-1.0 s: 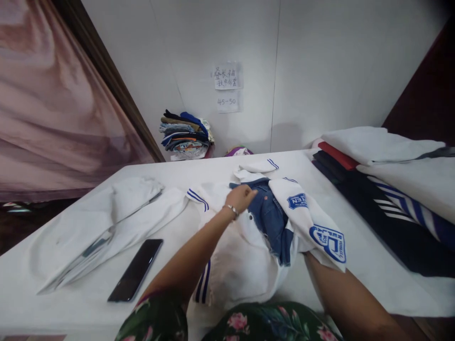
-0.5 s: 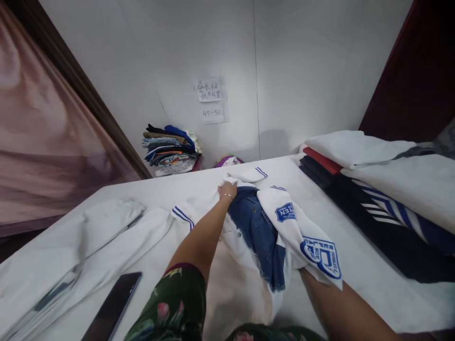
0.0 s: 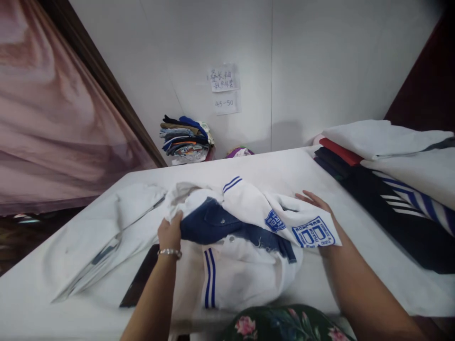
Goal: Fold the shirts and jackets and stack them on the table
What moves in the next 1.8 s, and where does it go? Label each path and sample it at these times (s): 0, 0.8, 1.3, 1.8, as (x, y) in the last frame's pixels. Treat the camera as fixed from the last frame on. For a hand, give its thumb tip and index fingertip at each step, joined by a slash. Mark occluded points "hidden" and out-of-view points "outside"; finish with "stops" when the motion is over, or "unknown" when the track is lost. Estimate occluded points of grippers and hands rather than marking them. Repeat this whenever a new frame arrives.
white jacket with blue denim panel and striped trim: (240, 242) (238, 246) (250, 245) (258, 245)
left hand: (180, 210)/(178, 210) (172, 250)/(172, 244) (154, 245)/(137, 240) (221, 204)/(221, 206)
right hand: (303, 199)/(298, 193) (316, 204)/(313, 198) unknown

